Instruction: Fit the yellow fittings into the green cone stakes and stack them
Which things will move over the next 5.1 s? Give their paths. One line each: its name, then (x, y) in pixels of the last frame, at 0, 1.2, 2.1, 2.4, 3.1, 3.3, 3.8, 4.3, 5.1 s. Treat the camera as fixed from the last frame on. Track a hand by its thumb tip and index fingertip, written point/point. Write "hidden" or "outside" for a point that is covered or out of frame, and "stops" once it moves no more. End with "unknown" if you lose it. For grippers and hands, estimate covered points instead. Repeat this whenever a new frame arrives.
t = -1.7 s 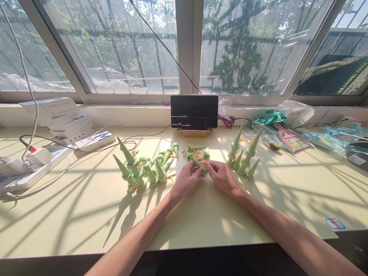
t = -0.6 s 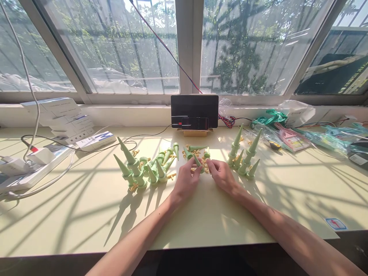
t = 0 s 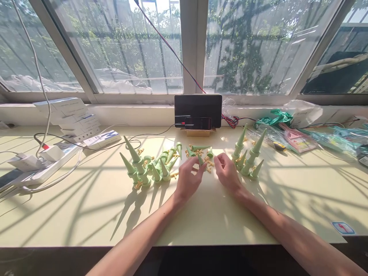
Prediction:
green cone stake with yellow fitting: (200, 160) (114, 125) (116, 127) (117, 126) (123, 134) (122, 135) (125, 136) stops
left hand: (206, 164)/(206, 165) (126, 130)/(122, 127) (128, 132)/(123, 129) (127, 130)/(121, 128) (132, 139)/(128, 142) (133, 140)/(128, 140) (121, 139)/(111, 141) (226, 181)/(220, 183) (223, 184)/(215, 192)
right hand: (214, 157)/(218, 165) (207, 164)/(217, 174) (207, 164)/(216, 175) stops

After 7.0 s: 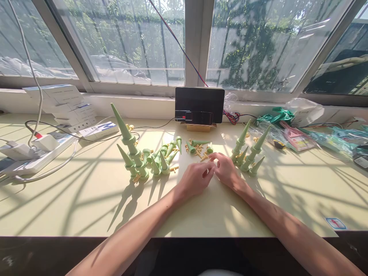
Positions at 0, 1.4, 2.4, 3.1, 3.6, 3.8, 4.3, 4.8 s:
green cone stake: (209, 149) (207, 150) (201, 150) (202, 150) (192, 146) (188, 144) (191, 144) (196, 145)
left hand: (212, 170)/(210, 176) (219, 183)/(211, 192) (206, 155)/(204, 156) (208, 157)/(208, 158) (201, 151)/(199, 155) (194, 149)/(194, 151) (195, 149)/(196, 154) (197, 151)/(198, 160)
right hand: (211, 162)/(208, 159) (208, 148)/(208, 147) (205, 160)/(208, 151) (205, 161)/(205, 157) (204, 161)/(204, 154) (207, 161)/(204, 157) (208, 164)/(204, 160) (208, 164)/(203, 162)

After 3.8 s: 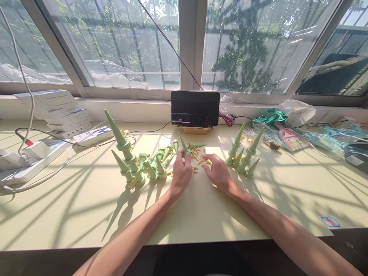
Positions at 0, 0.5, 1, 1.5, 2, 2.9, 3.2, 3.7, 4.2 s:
green cone stake: (185, 148) (187, 148) (192, 148) (195, 149) (196, 149) (197, 150) (198, 151) stops
left hand: (191, 153)/(191, 155) (192, 153)/(193, 158) (193, 154)/(195, 163) (196, 156)/(197, 165) (197, 156)/(198, 165) (198, 157)/(200, 161) (199, 158)/(201, 160) (201, 159)/(202, 157) (201, 160)/(201, 155)

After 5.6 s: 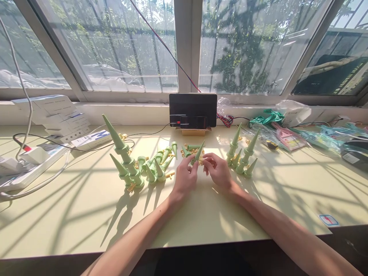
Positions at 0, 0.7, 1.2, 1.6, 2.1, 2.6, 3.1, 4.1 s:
right hand: (203, 160)/(202, 160) (201, 160)/(202, 161) (200, 162)/(203, 161) (200, 162)/(203, 163) (201, 160)/(203, 166) (204, 159)/(207, 171) (204, 158)/(207, 169) (202, 161)/(202, 162)

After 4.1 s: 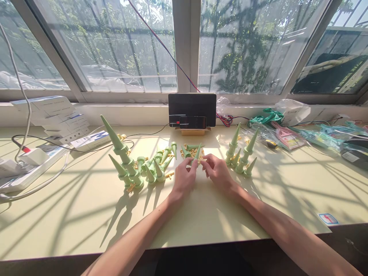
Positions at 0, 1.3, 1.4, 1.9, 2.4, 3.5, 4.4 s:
right hand: (201, 161)/(201, 162) (201, 160)/(203, 166) (200, 162)/(202, 165) (200, 164)/(201, 165) (201, 163)/(203, 169) stops

